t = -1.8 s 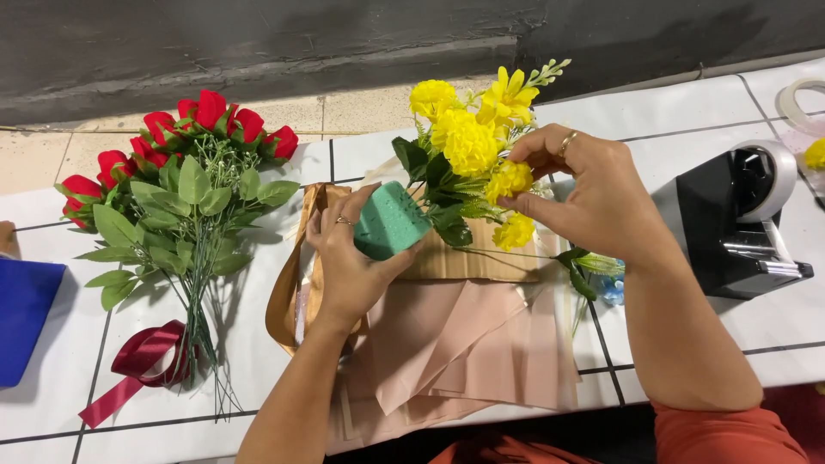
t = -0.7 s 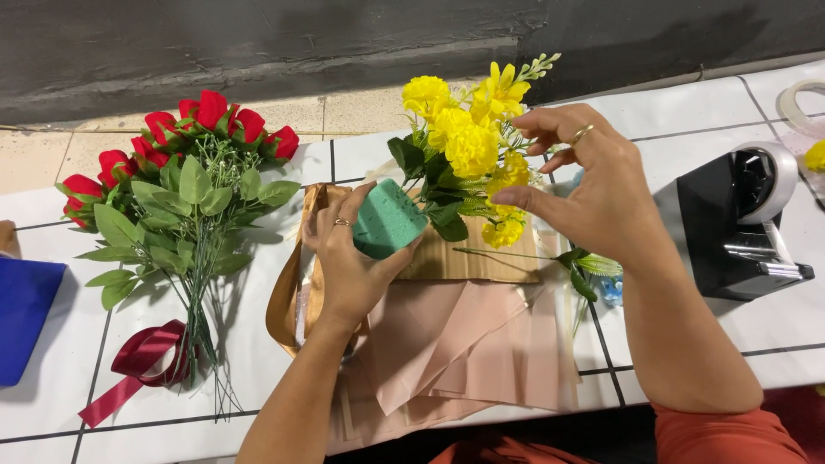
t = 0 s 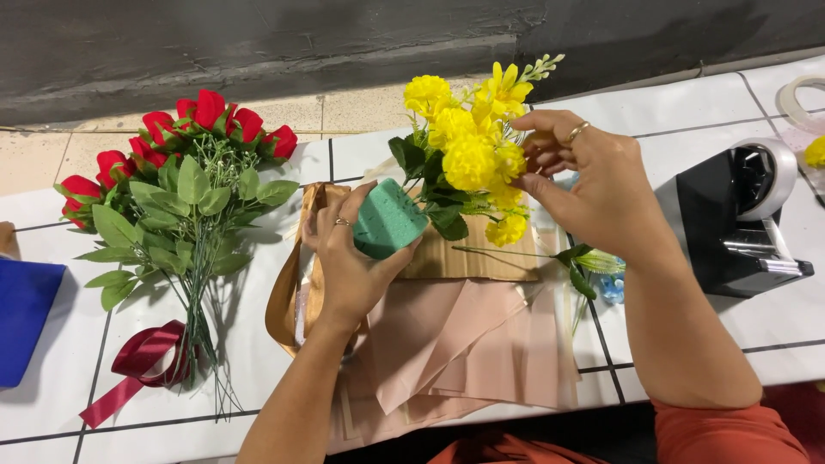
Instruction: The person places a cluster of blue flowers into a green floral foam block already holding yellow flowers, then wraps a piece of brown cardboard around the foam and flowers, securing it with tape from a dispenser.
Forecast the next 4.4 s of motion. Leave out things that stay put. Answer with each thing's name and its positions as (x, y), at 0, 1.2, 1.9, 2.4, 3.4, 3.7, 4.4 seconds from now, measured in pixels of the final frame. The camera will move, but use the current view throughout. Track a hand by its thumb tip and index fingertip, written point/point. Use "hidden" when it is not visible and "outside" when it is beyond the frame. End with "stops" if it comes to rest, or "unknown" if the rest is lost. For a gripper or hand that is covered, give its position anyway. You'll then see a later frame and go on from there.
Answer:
left hand: (414, 243)/(376, 189) (416, 242)/(377, 189) (420, 243)/(380, 191) (419, 236)/(370, 188) (404, 232)/(354, 185) stops
right hand: (517, 179)/(518, 124) (542, 150)/(533, 117) (491, 177)/(508, 137) (499, 217)/(520, 196) (480, 211)/(502, 114) (482, 201)/(501, 120) (470, 199)/(495, 162)

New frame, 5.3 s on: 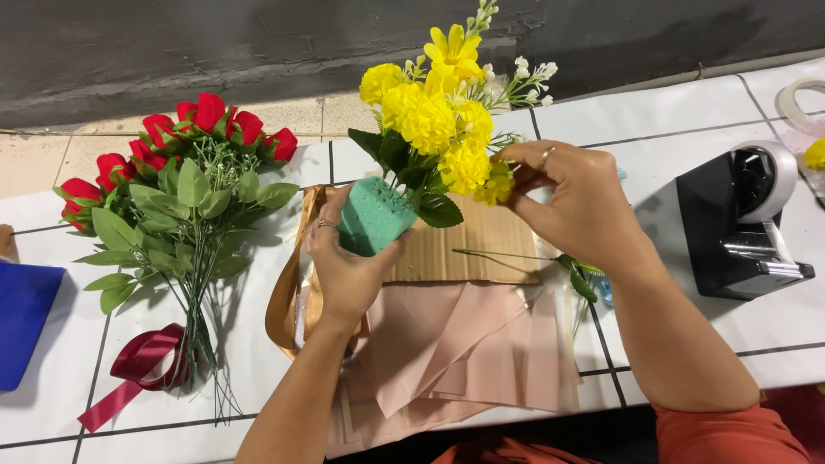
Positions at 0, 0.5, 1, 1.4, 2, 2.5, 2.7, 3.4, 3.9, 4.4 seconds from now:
green foam block with yellow flowers: (376, 217) (372, 216) (386, 221) (407, 234) (414, 241) (415, 243) (407, 240) (367, 222) (370, 223) (402, 236)
blue flower cluster: (593, 278) (593, 278) (593, 278) (593, 278) (593, 278) (593, 278) (593, 278) (583, 288) (574, 240) (674, 139)
left hand: (405, 236)/(353, 189) (405, 234)/(346, 190) (418, 242)/(365, 192) (427, 255)/(399, 201) (425, 266)/(407, 208) (431, 278)/(418, 211) (424, 268)/(398, 208) (397, 241)/(345, 196) (403, 239)/(347, 195) (425, 263)/(393, 206)
right hand: (506, 192)/(498, 161) (506, 213)/(516, 163) (494, 218)/(512, 206) (539, 154)/(539, 140) (527, 157)/(530, 147) (505, 158)/(504, 140) (561, 131)/(558, 108) (543, 263)/(532, 256) (549, 177)/(544, 171) (571, 150)/(523, 161)

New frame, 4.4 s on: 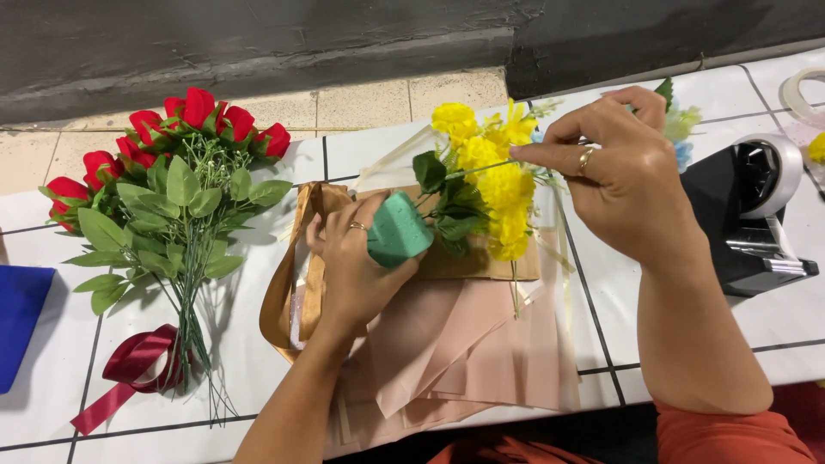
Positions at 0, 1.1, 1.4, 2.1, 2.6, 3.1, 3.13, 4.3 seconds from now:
green foam block with yellow flowers: (398, 231) (424, 255) (424, 255) (423, 255) (427, 258) (427, 257) (427, 257) (435, 264)
blue flower cluster: (675, 129) (624, 105) (627, 111) (632, 137) (611, 159) (620, 187) (621, 189) (598, 207)
left hand: (422, 257)/(389, 200) (438, 284)/(431, 217) (439, 283)/(430, 216) (438, 280)/(429, 221) (444, 287)/(433, 222) (445, 286)/(431, 223) (444, 287)/(431, 223) (456, 291)/(442, 230)
right hand: (570, 141)/(520, 153) (535, 174)/(493, 205) (542, 177)/(495, 202) (519, 200)/(499, 219) (516, 208)/(482, 228) (511, 210)/(493, 232) (513, 209)/(491, 230) (497, 232)/(483, 253)

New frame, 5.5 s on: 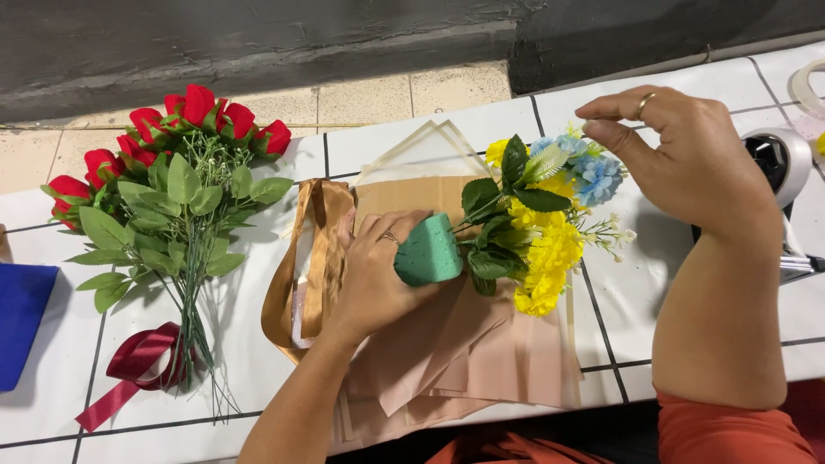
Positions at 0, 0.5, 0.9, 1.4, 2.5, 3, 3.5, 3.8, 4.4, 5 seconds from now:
blue flower cluster: (572, 170) (565, 166) (563, 165) (552, 164) (554, 201) (555, 212) (558, 184) (557, 161) (560, 177) (555, 179)
left hand: (449, 279)/(433, 213) (451, 279)/(435, 215) (449, 282)/(431, 215) (449, 283)/(433, 218) (455, 287)/(437, 224) (455, 290)/(439, 227) (458, 285)/(437, 219) (454, 286)/(435, 220) (458, 286)/(436, 220) (463, 290)/(439, 224)
right hand: (590, 129)/(582, 114) (573, 186)/(547, 131) (555, 182)/(547, 162) (557, 186)/(552, 184) (525, 171)/(530, 180) (528, 179)/(513, 178) (528, 172)/(526, 154) (498, 221)/(493, 233) (505, 212)/(487, 238) (502, 220)/(482, 242)

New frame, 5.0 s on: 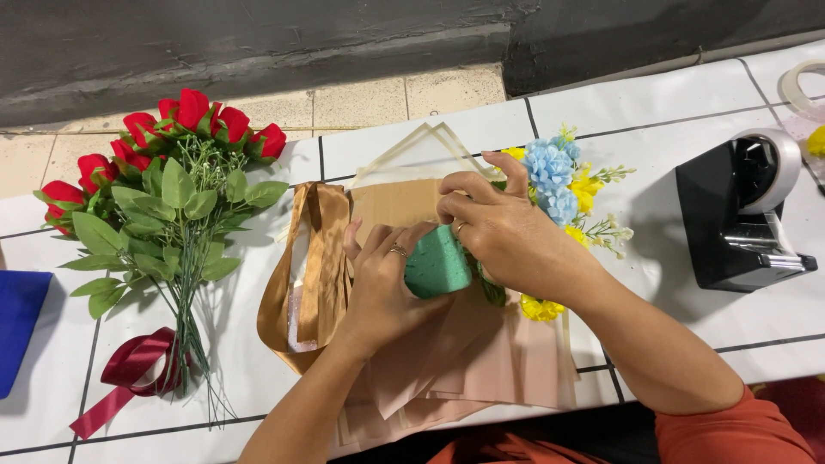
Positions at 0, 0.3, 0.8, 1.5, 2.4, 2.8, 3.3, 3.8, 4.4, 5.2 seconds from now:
green foam block with yellow flowers: (437, 262) (436, 262) (435, 256) (435, 256) (430, 252) (432, 252) (432, 254) (439, 256) (426, 246) (421, 244)
blue flower cluster: (550, 180) (548, 182) (534, 159) (525, 168) (524, 210) hidden hidden hidden (494, 182) (482, 177)
left hand: (459, 291)/(435, 226) (458, 288)/(434, 228) (448, 290)/(432, 224) (459, 278)/(430, 224) (457, 276)/(427, 220) (455, 278)/(423, 218) (458, 283)/(428, 221) (465, 284)/(433, 221) (447, 267)/(416, 209) (444, 262)/(406, 207)
right hand: (498, 222)/(478, 244) (488, 221)/(473, 244) (502, 212)/(483, 228) (529, 190)/(516, 190) (516, 217)/(509, 209) (531, 201)/(517, 215) (529, 192)/(522, 219) (519, 212)/(508, 231) (503, 190)/(520, 165) (541, 150)/(519, 144)

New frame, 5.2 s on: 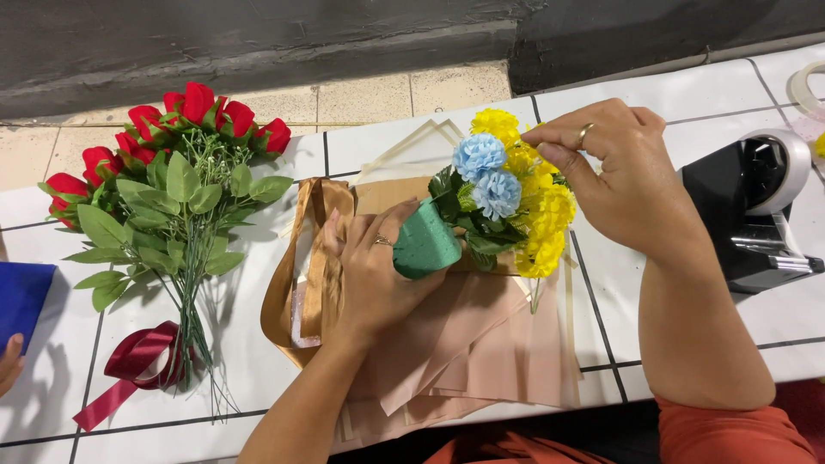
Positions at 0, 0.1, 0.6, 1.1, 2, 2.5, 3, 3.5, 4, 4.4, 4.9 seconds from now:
blue flower cluster: (487, 175) (487, 173) (481, 177) (481, 194) (485, 171) (486, 169) (490, 175) (491, 183) (490, 187) (494, 192) (492, 195)
right hand: (549, 148)/(526, 142) (536, 159)/(525, 148) (528, 203)/(517, 185) (546, 198)/(497, 213) (510, 211)/(502, 145) (551, 131)/(545, 116) (533, 172)/(523, 147) (542, 194)/(528, 170) (528, 206)/(526, 191) (519, 204)/(518, 191) (518, 200)/(515, 194)

